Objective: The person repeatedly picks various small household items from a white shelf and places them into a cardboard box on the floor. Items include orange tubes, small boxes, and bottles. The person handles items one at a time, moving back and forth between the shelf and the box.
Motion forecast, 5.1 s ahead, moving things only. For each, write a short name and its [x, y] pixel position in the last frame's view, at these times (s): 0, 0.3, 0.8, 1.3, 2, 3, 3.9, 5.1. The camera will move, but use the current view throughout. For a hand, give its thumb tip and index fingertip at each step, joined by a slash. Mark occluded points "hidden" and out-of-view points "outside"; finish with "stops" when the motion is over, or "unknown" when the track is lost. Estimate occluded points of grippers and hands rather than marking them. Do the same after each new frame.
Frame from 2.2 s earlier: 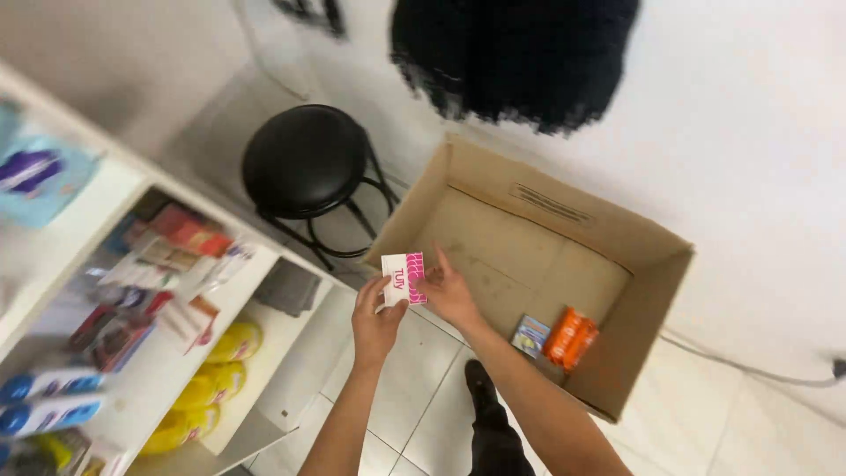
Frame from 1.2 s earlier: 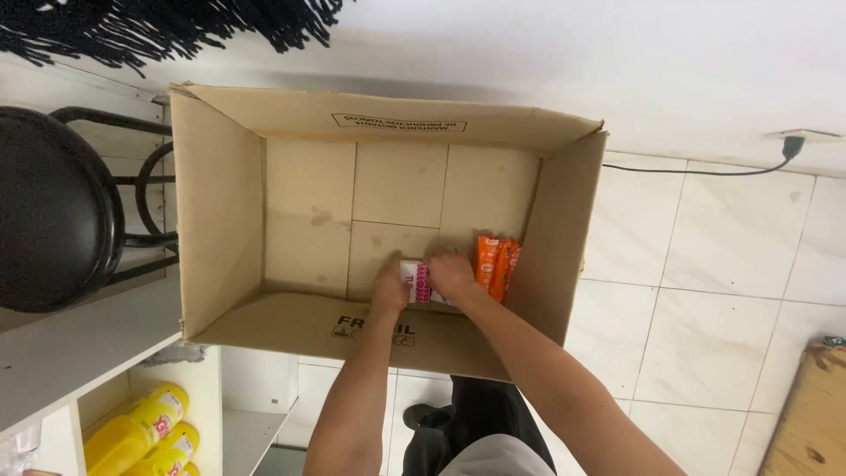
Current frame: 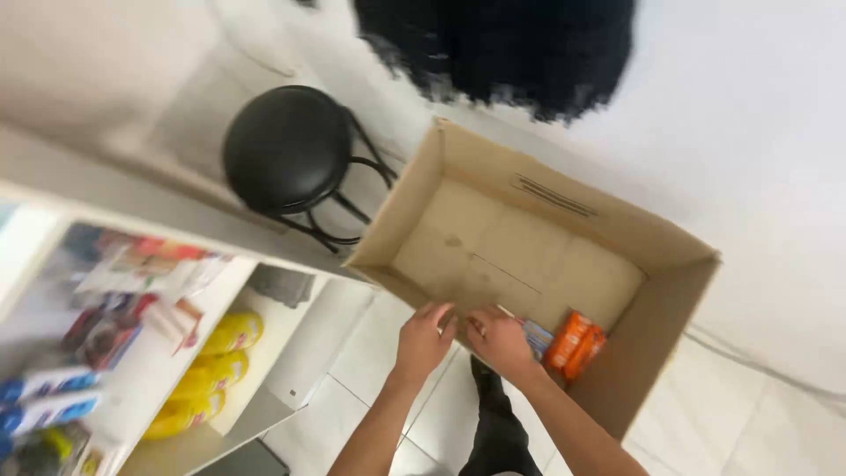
red and black printed box: [103, 336] [103, 336] [103, 336] [103, 336] [89, 335] [186, 374] [506, 283] [511, 288]
left hand: [457, 320]/[453, 305] [334, 411]/[333, 395] [244, 442]/[225, 426] [133, 361]/[81, 361] [117, 345]/[70, 348] [182, 410]/[162, 416] [495, 291]/[488, 274] [492, 289]/[487, 274]
right hand: [466, 324]/[470, 318] [347, 393]/[343, 384] [234, 413]/[224, 401] [137, 333]/[114, 314] [129, 326]/[100, 315] [217, 363]/[220, 334] [518, 296]/[531, 280] [518, 293]/[525, 279]

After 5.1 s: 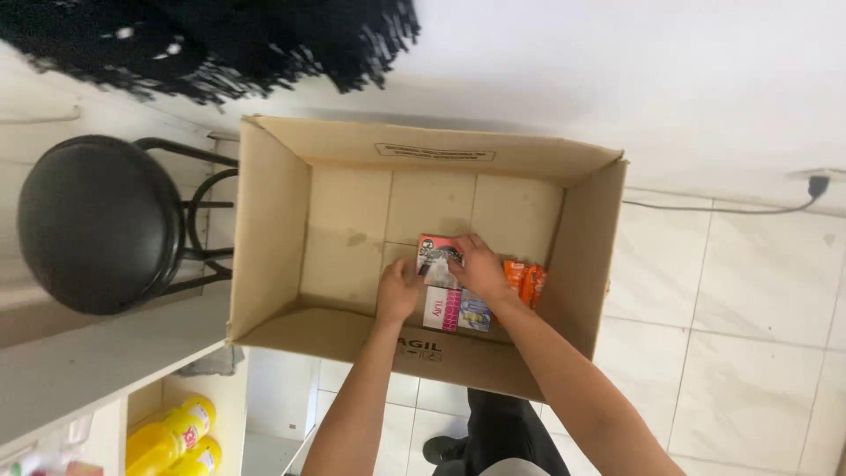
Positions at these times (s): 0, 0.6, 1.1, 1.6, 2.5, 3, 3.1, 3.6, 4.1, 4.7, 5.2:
lavender and gray printed box: outside outside outside outside outside outside outside [272, 415] [423, 251] [432, 261] [439, 253]
left hand: [420, 274]/[410, 257] outside outside outside outside outside outside outside/[243, 467] [409, 274]/[398, 258] [419, 278]/[409, 264] [403, 284]/[397, 261]
right hand: [450, 261]/[452, 243] outside outside outside outside outside outside [268, 463]/[249, 392] [438, 259]/[447, 227] [447, 262]/[452, 235] [450, 259]/[459, 233]

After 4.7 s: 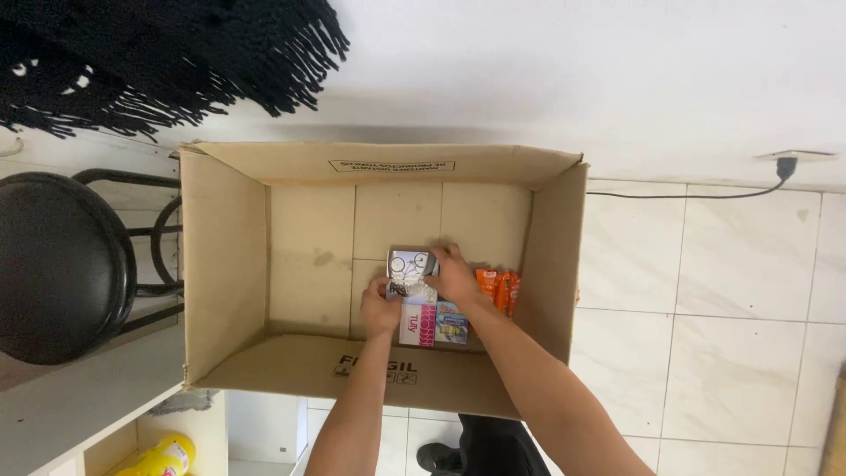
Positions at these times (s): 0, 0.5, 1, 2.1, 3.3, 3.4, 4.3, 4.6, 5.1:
white powder bottle with blue cap: outside outside outside outside outside outside [310, 332] [410, 287] [484, 253]
left hand: [400, 296]/[388, 282] [379, 312]/[371, 286] outside outside outside outside [311, 351]/[295, 320] [411, 303]/[400, 278] [480, 274]/[467, 248]
right hand: [426, 278]/[430, 249] [427, 279]/[434, 251] outside/[208, 461] outside outside outside [323, 347]/[292, 326] [415, 305]/[405, 276] [496, 261]/[484, 243]

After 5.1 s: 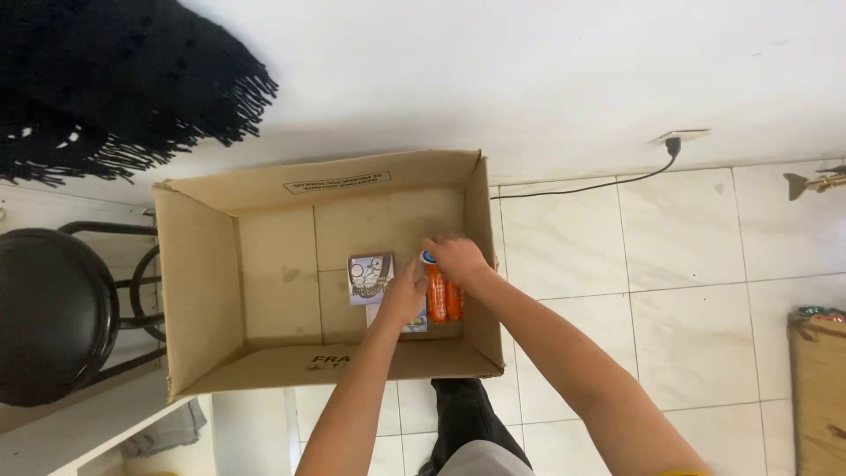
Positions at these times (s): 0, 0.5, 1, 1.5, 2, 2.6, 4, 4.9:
white powder bottle with blue cap: [430, 258] [440, 249] [451, 249] [446, 255] [448, 254] [446, 254] hidden hidden
left hand: [424, 274]/[414, 255] [443, 276]/[429, 248] [447, 258]/[448, 239] [439, 264]/[439, 245] [441, 262]/[443, 244] [427, 263]/[428, 240] outside outside
right hand: [442, 264]/[430, 250] [456, 256]/[445, 249] [454, 264]/[464, 231] [455, 267]/[464, 250] [453, 261]/[463, 247] [451, 272]/[464, 252] outside outside

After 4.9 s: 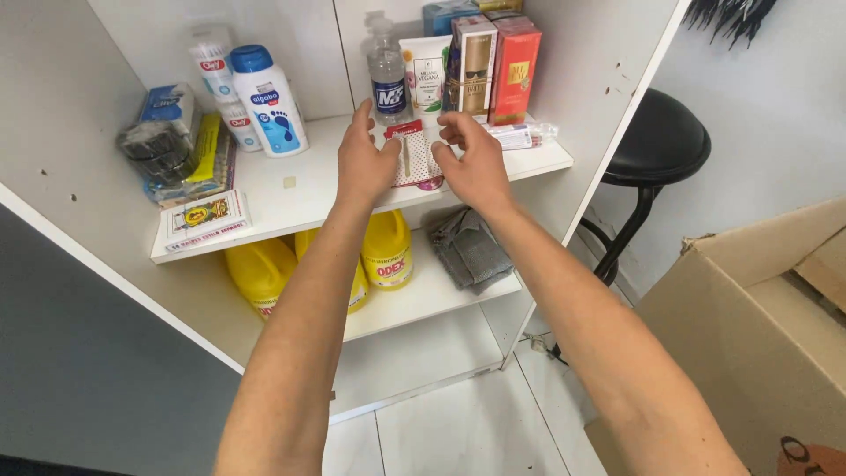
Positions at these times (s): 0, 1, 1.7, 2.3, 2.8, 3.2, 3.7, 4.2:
clear bottle with dark blue label: [386, 74] [366, 73] [432, 47] outside outside outside outside outside
left hand: [394, 143]/[367, 101] [379, 91]/[344, 71] [449, 123]/[404, 80] [762, 146]/[684, 69] outside outside outside outside
right hand: [436, 145]/[438, 122] [447, 153]/[445, 128] [443, 94]/[460, 44] [809, 83]/outside outside outside outside outside

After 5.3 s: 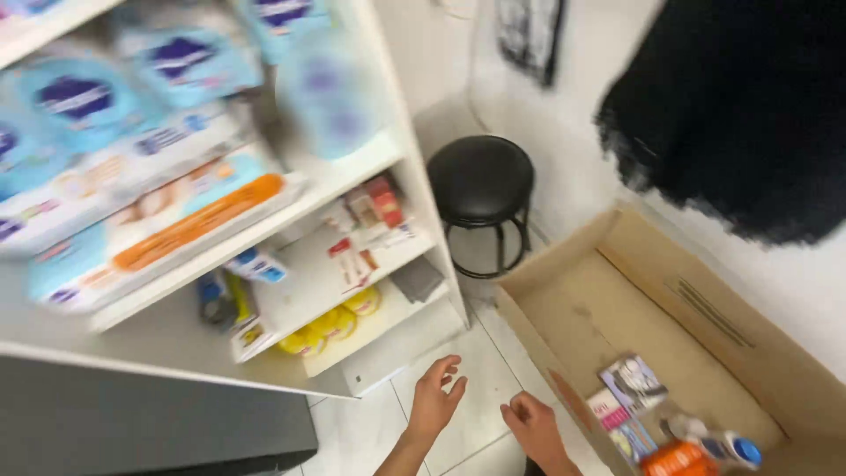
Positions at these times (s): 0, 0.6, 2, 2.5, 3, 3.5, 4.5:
white powder bottle with blue cap: [259, 266] [259, 266] [251, 244] [270, 248] [283, 249] [453, 249] [695, 393]
left hand: [462, 379]/[461, 360] [319, 333]/[301, 317] [260, 263]/[230, 245] [270, 255]/[253, 244] [282, 258]/[270, 247] [445, 262]/[435, 239] [680, 388]/[684, 381]
right hand: [502, 407]/[519, 419] [360, 314]/[376, 316] [277, 270]/[269, 237] [283, 255]/[280, 238] [295, 255]/[287, 236] [470, 262]/[461, 239] [702, 408]/[712, 404]

